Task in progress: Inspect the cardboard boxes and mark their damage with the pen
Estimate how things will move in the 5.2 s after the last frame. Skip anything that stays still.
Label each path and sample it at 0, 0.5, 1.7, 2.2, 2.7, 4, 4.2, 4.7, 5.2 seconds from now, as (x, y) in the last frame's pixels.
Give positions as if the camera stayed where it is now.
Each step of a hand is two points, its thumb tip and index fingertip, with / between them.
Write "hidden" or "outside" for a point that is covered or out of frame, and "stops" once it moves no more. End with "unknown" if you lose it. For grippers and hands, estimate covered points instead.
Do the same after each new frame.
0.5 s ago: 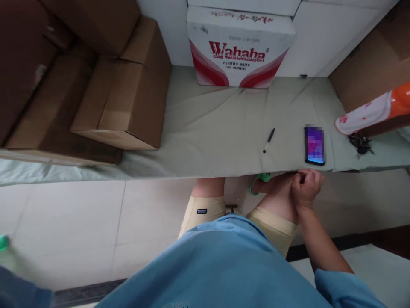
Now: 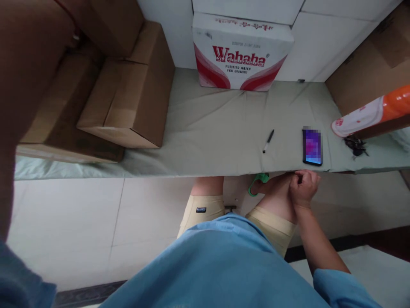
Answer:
plain taped cardboard box with torn corner: (124, 103) (124, 103) (229, 168) (239, 194) (255, 191) (253, 181) (252, 185) (252, 177) (249, 176)
right hand: (296, 176)/(295, 175) (295, 175)/(294, 173) (296, 177)/(294, 176) (279, 185)/(280, 186) (297, 178)/(283, 178) (298, 204)/(297, 178) (313, 199)/(294, 174) (302, 186)/(292, 171) (287, 200)/(297, 177)

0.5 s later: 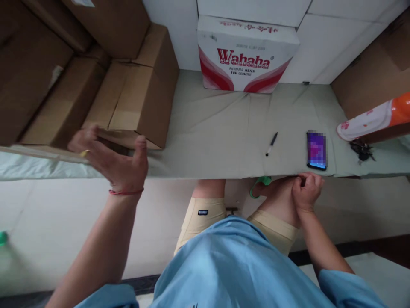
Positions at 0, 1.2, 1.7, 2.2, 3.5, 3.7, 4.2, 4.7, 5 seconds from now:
plain taped cardboard box with torn corner: (127, 104) (232, 171) (242, 198) (258, 195) (256, 185) (255, 189) (255, 181) (252, 181) (256, 174)
left hand: (147, 137)/(92, 125) (192, 178)/(198, 164) (202, 181)/(213, 183) (216, 189)/(220, 179) (203, 218)/(209, 178) (215, 221)/(210, 177) (222, 223)/(244, 221) (210, 213)/(203, 175) (214, 209)/(207, 187)
right hand: (299, 178)/(298, 177) (300, 181)/(298, 180) (282, 190)/(283, 191) (302, 184)/(287, 183) (302, 210)/(301, 183) (318, 206)/(299, 179) (307, 192)/(296, 175) (291, 207)/(302, 183) (291, 203)/(295, 180)

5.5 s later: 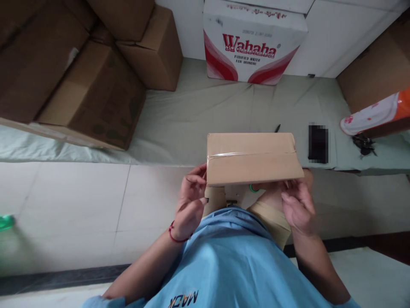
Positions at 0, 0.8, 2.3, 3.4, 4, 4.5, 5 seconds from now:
plain taped cardboard box with torn corner: (254, 158) (241, 174) (265, 163) (230, 130) (215, 132) (207, 133) (207, 136)
pen with black grip: (277, 128) (277, 128) (277, 128) (277, 128) (273, 129) (311, 59) (298, 74)
left hand: (208, 198)/(204, 184) (201, 186)/(193, 170) (231, 203)/(220, 170) (239, 192)/(202, 122) unknown
right hand: (282, 191)/(290, 173) (290, 217)/(285, 178) unknown

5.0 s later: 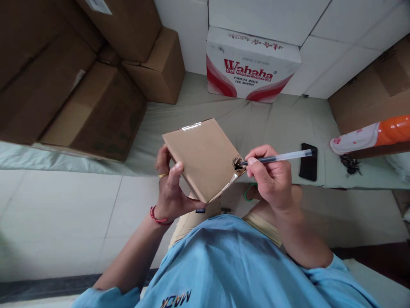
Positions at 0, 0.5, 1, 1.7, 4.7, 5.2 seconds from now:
pen with black grip: (277, 157) (266, 160) (267, 167) (233, 177) (271, 169) (293, 155)
left hand: (214, 203)/(183, 162) (215, 202)/(179, 164) (214, 206)/(178, 166) (212, 210)/(173, 169) unknown
right hand: (249, 157)/(247, 164) (243, 157)/(241, 165) (246, 157)/(243, 163) (241, 161)/(239, 167) (275, 166)/(271, 161) (296, 163)/(309, 156)

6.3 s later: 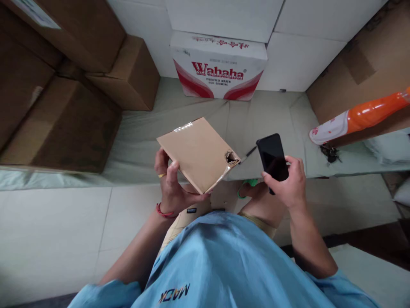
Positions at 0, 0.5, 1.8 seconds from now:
plain taped cardboard box with torn corner: (198, 154) (195, 154) (190, 181)
black smartphone: (273, 161) (245, 173) (282, 158)
left hand: (214, 194)/(178, 160) (215, 193)/(181, 161) (179, 200)/(172, 152)
right hand: (265, 172)/(282, 159) (237, 193)/(258, 166) (275, 163)/(290, 159)

